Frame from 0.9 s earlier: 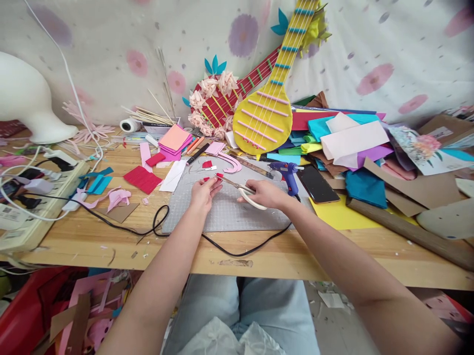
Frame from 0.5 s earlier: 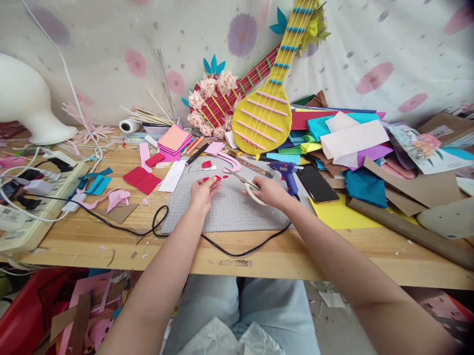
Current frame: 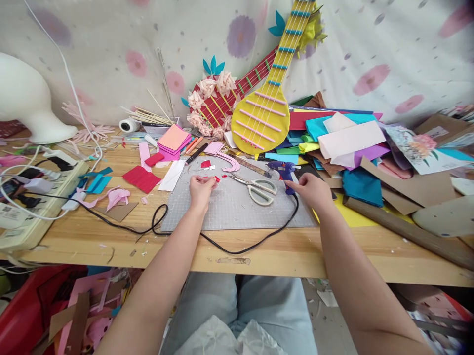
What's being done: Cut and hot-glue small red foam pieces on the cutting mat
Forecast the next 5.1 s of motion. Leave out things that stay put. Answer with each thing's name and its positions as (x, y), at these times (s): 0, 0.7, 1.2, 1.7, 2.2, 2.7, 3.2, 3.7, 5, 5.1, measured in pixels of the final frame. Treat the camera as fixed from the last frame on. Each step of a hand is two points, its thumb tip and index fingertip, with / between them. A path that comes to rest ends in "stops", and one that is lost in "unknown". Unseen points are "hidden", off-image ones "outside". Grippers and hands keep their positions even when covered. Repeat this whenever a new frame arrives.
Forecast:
blue hot glue gun: (285, 172) (255, 174) (249, 181) (248, 181) (248, 182) (249, 183) (249, 179) (249, 181) (286, 171) (286, 171)
left hand: (216, 178)/(201, 178) (220, 181)/(208, 178) (223, 186)/(212, 180) (225, 185)/(212, 180) (223, 185)/(212, 180) (221, 183)/(211, 179) (223, 184)/(211, 179) (222, 183)/(211, 179) (217, 178)/(204, 178) (217, 178)/(204, 178)
right hand: (282, 181)/(295, 185) (253, 180)/(255, 184) (243, 188)/(244, 183) (243, 188)/(244, 182) (243, 189)/(243, 182) (244, 191)/(244, 187) (243, 187)/(244, 181) (243, 189)/(243, 182) (279, 161)/(289, 156) (250, 172)/(254, 169)

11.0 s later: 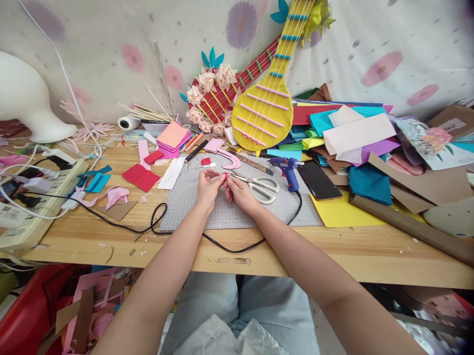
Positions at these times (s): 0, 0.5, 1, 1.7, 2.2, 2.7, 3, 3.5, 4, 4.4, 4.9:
left hand: (225, 174)/(212, 171) (223, 171)/(211, 172) (220, 171)/(209, 172) (222, 172)/(212, 167) (224, 173)/(224, 175) (220, 171)/(216, 175) (227, 173)/(226, 175) (221, 173)/(220, 174) (216, 175)/(218, 176) (222, 179)/(224, 178) (218, 178)/(220, 177)
right hand: (225, 177)/(225, 187) (224, 179)/(223, 188) (223, 180)/(223, 190) (225, 179)/(225, 188) (227, 179)/(226, 189) (230, 182)/(229, 190) (229, 181)/(229, 190) (230, 181)/(230, 190) (230, 183)/(230, 192) stops

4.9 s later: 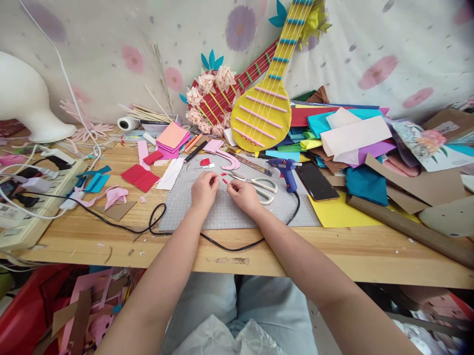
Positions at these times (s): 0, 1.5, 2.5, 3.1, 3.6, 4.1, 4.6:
white-handled scissors: (257, 186) (257, 186) (257, 186) (250, 184) (249, 180) (242, 188) (243, 188)
small red foam piece: (225, 181) (224, 180) (224, 182) (218, 180) stops
right hand: (229, 187)/(231, 193) (228, 185)/(229, 193) (229, 187)/(229, 194) (257, 190)/(259, 182) (249, 187)/(256, 181) (240, 195)/(249, 189) (241, 195)/(249, 190)

